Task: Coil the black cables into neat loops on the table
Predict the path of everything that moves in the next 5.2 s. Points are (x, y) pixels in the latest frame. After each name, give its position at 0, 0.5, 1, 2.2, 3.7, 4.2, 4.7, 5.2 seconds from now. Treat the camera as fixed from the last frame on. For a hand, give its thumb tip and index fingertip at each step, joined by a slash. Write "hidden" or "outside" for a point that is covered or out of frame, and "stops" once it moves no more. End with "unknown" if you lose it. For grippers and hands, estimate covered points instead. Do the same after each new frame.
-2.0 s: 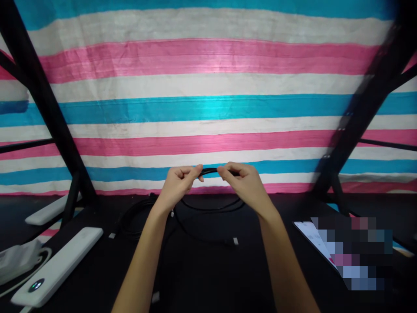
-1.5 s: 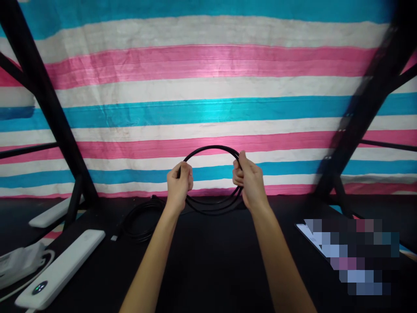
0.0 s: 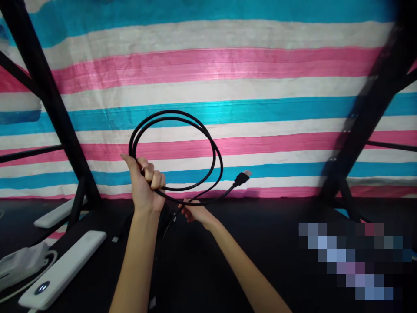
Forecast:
black HDMI cable: (177, 158) (220, 198) (219, 188) (210, 192) (205, 186) (200, 177) (207, 185) (208, 186)
left hand: (122, 152)/(144, 169) (193, 162)/(197, 175) (190, 161)/(193, 155) (198, 167)/(196, 170) (176, 155)/(165, 179) (161, 154)/(157, 180) (172, 160)/(160, 185) (190, 158)/(175, 194)
right hand: (182, 196)/(181, 205) (222, 167)/(218, 174) (224, 171)/(218, 168) (217, 167)/(221, 172) (245, 176)/(224, 189) (221, 178)/(220, 184) (236, 166)/(231, 165) (216, 176)/(223, 155)

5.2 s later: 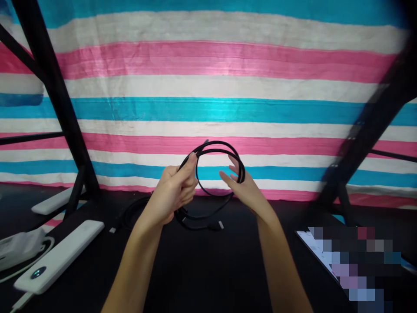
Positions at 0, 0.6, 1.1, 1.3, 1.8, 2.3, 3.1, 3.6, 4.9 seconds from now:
black HDMI cable: (212, 183) (208, 180) (213, 184) (211, 186) (211, 187) (214, 188) (217, 183) (215, 188) (206, 175)
left hand: (198, 152)/(179, 188) (195, 162)/(183, 172) (195, 183)/(205, 161) (191, 188)/(208, 162) (196, 186)/(212, 169) (206, 176)/(212, 186) (210, 178)/(208, 166) (194, 156)/(201, 170) (123, 150)/(129, 156)
right hand: (220, 174)/(228, 153) (241, 165)/(226, 191) (237, 165)/(227, 185) (221, 169)/(227, 154) (227, 161)/(220, 167) (230, 163)/(222, 168) (241, 157)/(233, 160) (234, 162)/(230, 163) (234, 175)/(235, 181)

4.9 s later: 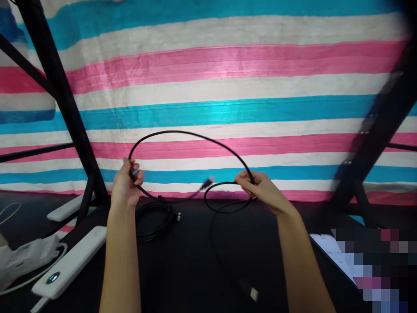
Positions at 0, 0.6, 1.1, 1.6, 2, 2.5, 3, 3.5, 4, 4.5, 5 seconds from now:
black HDMI cable: (208, 178) (209, 212) (212, 202) (217, 191) (204, 188) (218, 175) (225, 170) (214, 201) (208, 215) (211, 200) (210, 201)
left hand: (127, 157)/(133, 163) (209, 180)/(206, 188) (175, 157)/(173, 176) (180, 159)/(180, 170) (151, 152)/(152, 166) (142, 157)/(144, 165) (138, 161)/(139, 169) (193, 186)/(191, 181) (200, 194)/(196, 204) (205, 177)/(200, 189) (207, 172)/(209, 184)
right hand: (237, 177)/(238, 184) (212, 196)/(206, 189) (215, 201)/(205, 203) (226, 177)/(221, 168) (229, 196)/(223, 179) (268, 163)/(265, 173) (306, 160)/(299, 162) (233, 164)/(230, 166) (223, 171)/(234, 184) (228, 172)/(224, 177) (215, 178)/(212, 173)

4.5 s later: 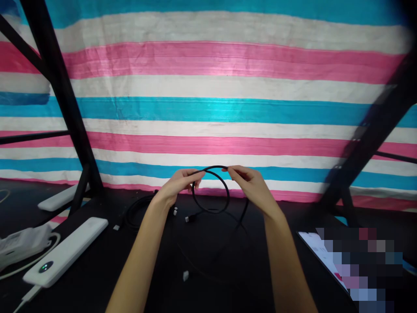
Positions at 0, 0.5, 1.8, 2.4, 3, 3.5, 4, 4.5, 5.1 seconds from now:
black HDMI cable: (211, 196) (210, 196) (208, 189) (216, 192) (224, 190) (224, 191) (241, 183) (255, 193) (238, 190)
left hand: (206, 173)/(201, 184) (208, 168)/(209, 180) (204, 169)/(209, 179) (216, 172)/(220, 170) (220, 166)/(221, 178) (214, 163)/(213, 177) (232, 199)/(233, 199) (225, 184)/(225, 194) (211, 167)/(212, 178)
right hand: (229, 169)/(224, 174) (216, 174)/(213, 170) (217, 181)/(220, 173) (226, 175)/(231, 188) (241, 158)/(244, 177) (229, 169)/(229, 171) (280, 150)/(271, 164) (299, 162)/(293, 181) (244, 180)/(246, 189)

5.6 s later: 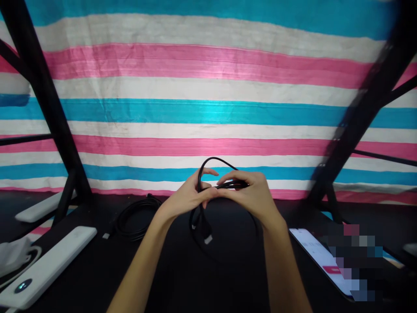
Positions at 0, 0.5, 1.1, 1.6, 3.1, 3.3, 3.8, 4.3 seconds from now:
black HDMI cable: (223, 190) (216, 197) (212, 191) (227, 181) (211, 186) (215, 186) (225, 175) (257, 168)
left hand: (223, 188)/(219, 175) (220, 208)/(228, 206) (204, 185)/(204, 188) (205, 178)/(199, 173) (200, 161)/(206, 153) (203, 164)/(204, 153) (207, 194)/(201, 196) (190, 183)/(182, 195)
right hand: (214, 188)/(218, 182) (220, 198)/(208, 166) (221, 177)/(230, 186) (243, 164)/(255, 175) (219, 179)/(215, 166) (225, 164)/(232, 176) (256, 149)/(264, 177) (306, 145)/(305, 179)

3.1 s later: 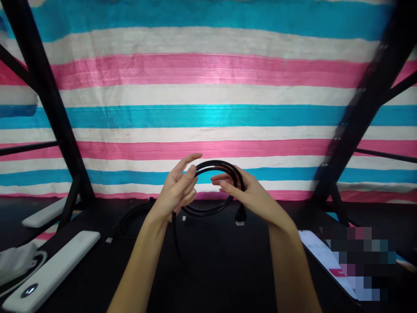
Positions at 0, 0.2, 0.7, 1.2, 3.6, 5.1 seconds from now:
black HDMI cable: (210, 189) (214, 188) (225, 177) (255, 169) (338, 153) (218, 161)
left hand: (198, 164)/(205, 156) (201, 167)/(203, 156) (207, 196)/(201, 198) (190, 185)/(182, 198) (189, 180)/(180, 196) (191, 185)/(193, 157)
right hand: (217, 181)/(214, 169) (223, 166)/(231, 178) (252, 151)/(262, 178) (301, 146)/(303, 179) outside/(365, 213) (252, 156)/(247, 164)

